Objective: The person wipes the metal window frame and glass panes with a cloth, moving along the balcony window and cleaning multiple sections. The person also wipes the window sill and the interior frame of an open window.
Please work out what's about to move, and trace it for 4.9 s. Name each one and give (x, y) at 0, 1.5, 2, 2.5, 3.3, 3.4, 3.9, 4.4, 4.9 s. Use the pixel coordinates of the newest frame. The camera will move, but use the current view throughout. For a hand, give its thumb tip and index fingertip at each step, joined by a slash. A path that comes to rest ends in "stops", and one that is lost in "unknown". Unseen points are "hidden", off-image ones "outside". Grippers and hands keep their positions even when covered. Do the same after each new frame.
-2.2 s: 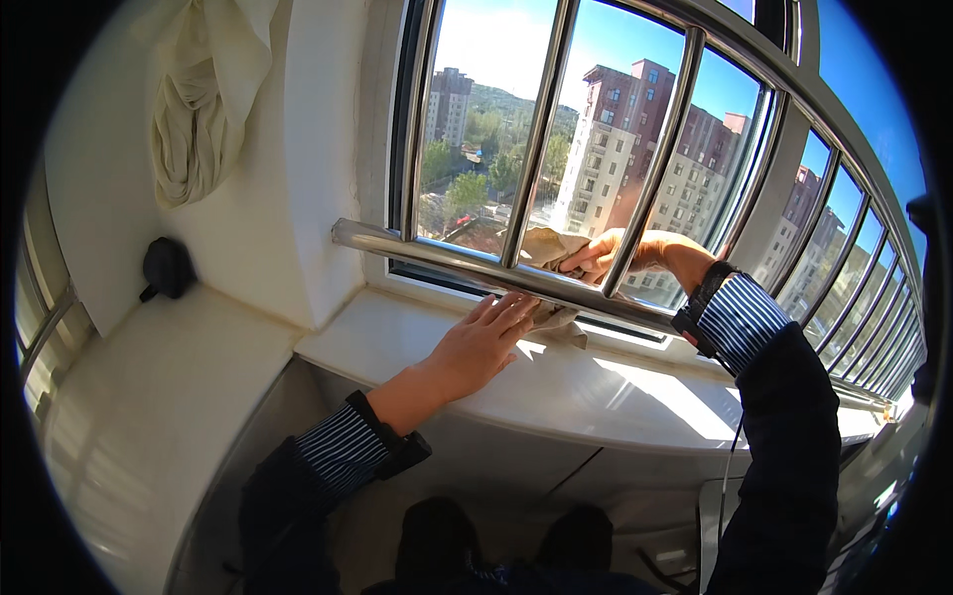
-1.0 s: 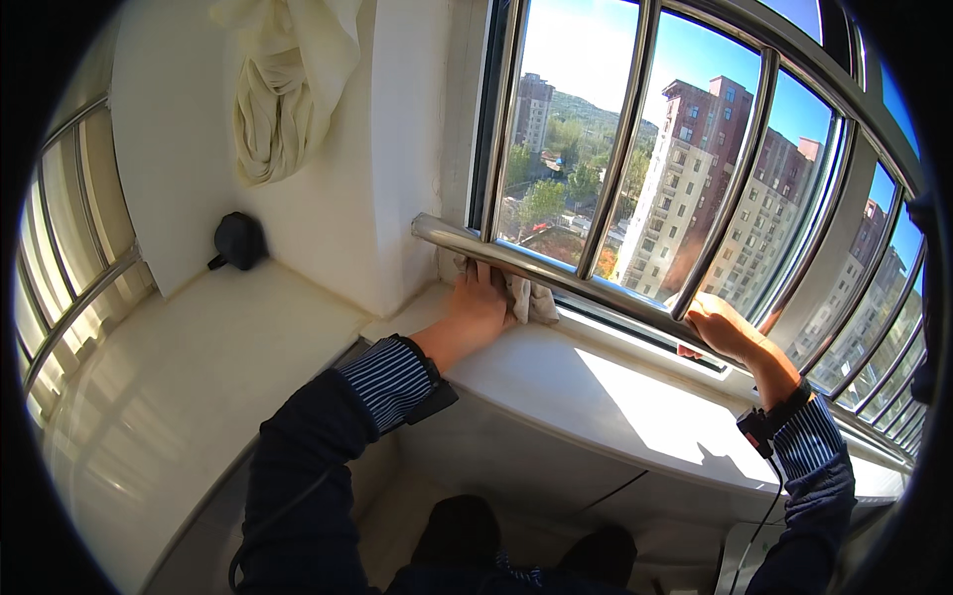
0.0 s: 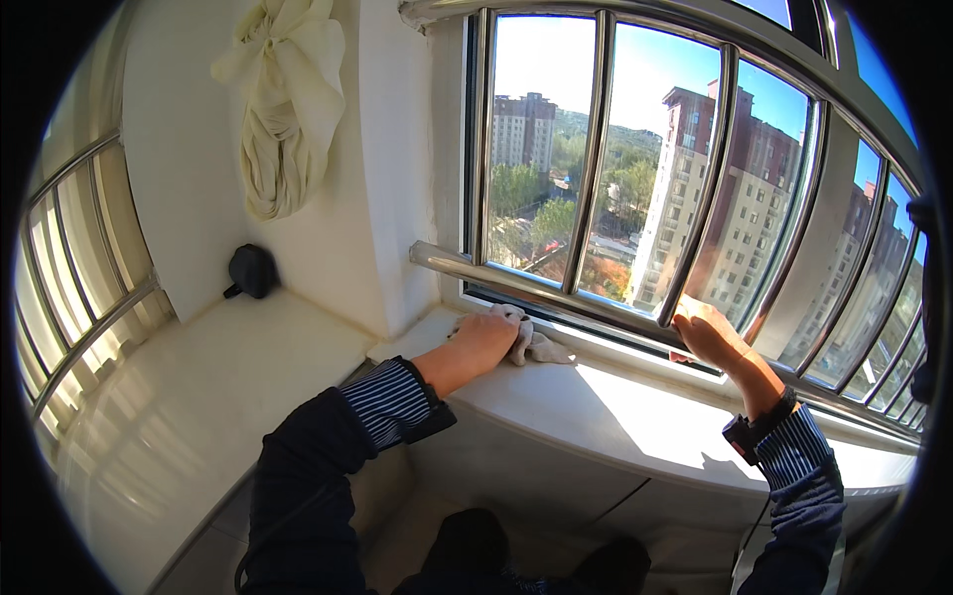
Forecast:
beige cleaning cloth: (524, 339) (448, 232) (465, 277) (453, 254) (549, 282) (578, 274) (659, 335) (667, 323) (657, 335)
left hand: (507, 337)/(508, 323) (460, 267)/(461, 245) (484, 311)/(478, 274) (480, 284)/(470, 262) (565, 328)/(567, 302) (586, 326)/(596, 298) (667, 352)/(669, 315) (615, 258)/(615, 260) (631, 278)/(615, 280)
right hand: (675, 315)/(678, 331) (678, 312)/(678, 324) (673, 320)/(676, 325) (674, 315)/(675, 317) (673, 304)/(676, 306) (680, 296)/(678, 292) (645, 364)/(673, 293) (652, 295)/(653, 284) (639, 305)/(644, 294)

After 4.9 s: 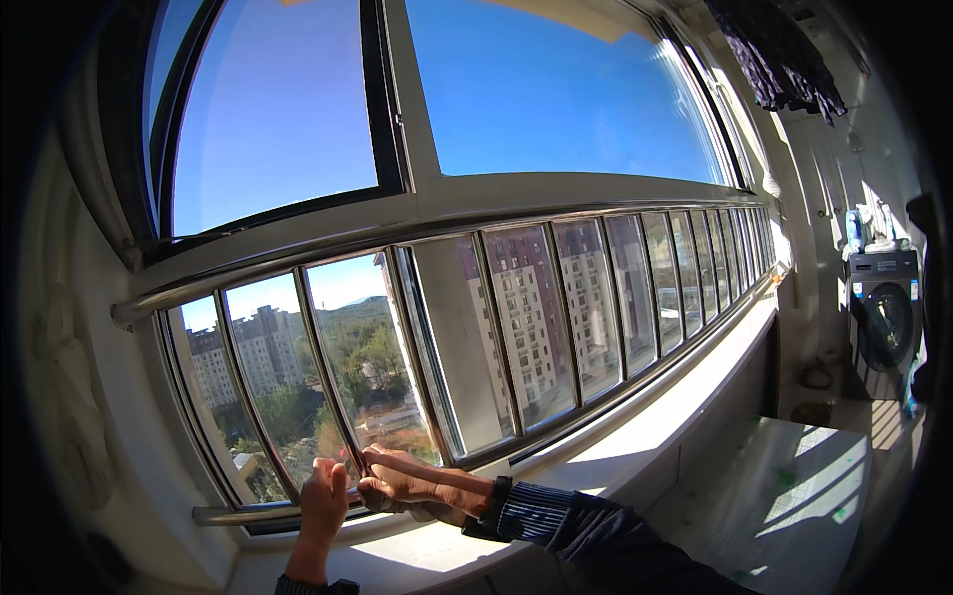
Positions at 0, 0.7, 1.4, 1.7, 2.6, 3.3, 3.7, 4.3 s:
beige cleaning cloth: (395, 494) (493, 482) (456, 489) (489, 484) (487, 502) (623, 454) (497, 556) (563, 486)
left hand: (342, 469)/(337, 476) (368, 481)/(348, 480) (365, 476)/(348, 475) (360, 411)/(349, 409) (353, 386)/(347, 415) (345, 387)/(343, 415) (345, 389)/(339, 418) (344, 407)/(333, 406)
right hand: (363, 484)/(365, 473) (480, 468)/(470, 442) (451, 453)/(450, 424) (492, 458)/(480, 445) (478, 487)/(463, 481) (612, 447)/(629, 416) (511, 529)/(480, 526) (549, 494)/(544, 468)

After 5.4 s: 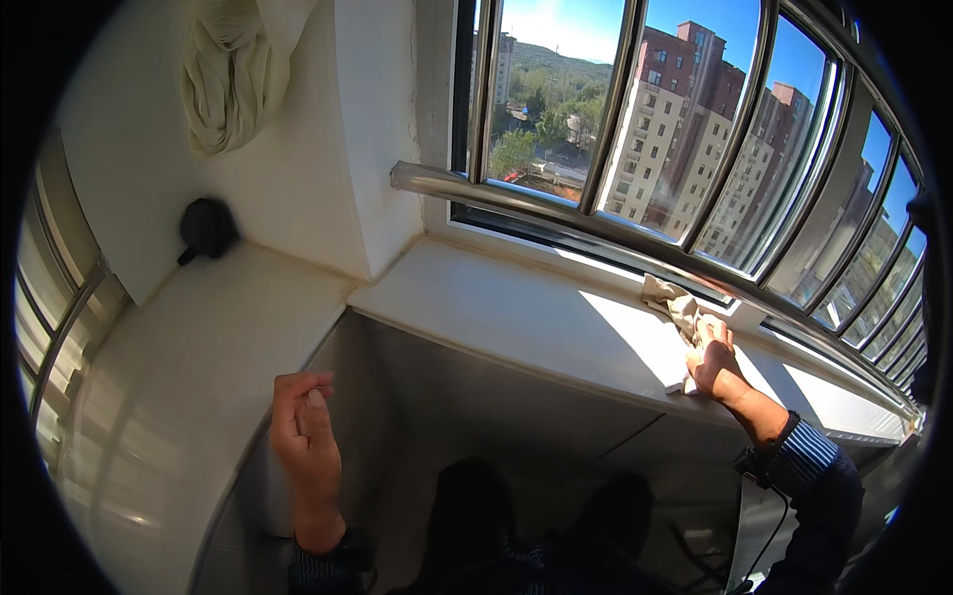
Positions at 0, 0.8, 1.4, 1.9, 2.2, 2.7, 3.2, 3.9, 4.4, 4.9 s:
beige cleaning cloth: (676, 312) (406, 320) (388, 397) (265, 282) (293, 297) (443, 264) (336, 428) (320, 317) (518, 325) (527, 367)
left hand: (313, 391)/(324, 382) (262, 456)/(270, 452) (216, 466)/(209, 457) (206, 465)/(184, 452) (206, 466)/(186, 455) (209, 464)/(191, 455) (207, 463)/(195, 455) (208, 460)/(197, 452) (208, 458)/(200, 450) (236, 504)/(200, 450)
right hand: (690, 356)/(696, 320) (433, 275)/(399, 278) (401, 360)/(369, 369) (274, 276)/(254, 268) (349, 301)/(324, 288) (445, 260)/(434, 240) (350, 393)/(319, 378) (327, 294)/(304, 280) (518, 306)/(490, 270) (670, 426)/(664, 368)

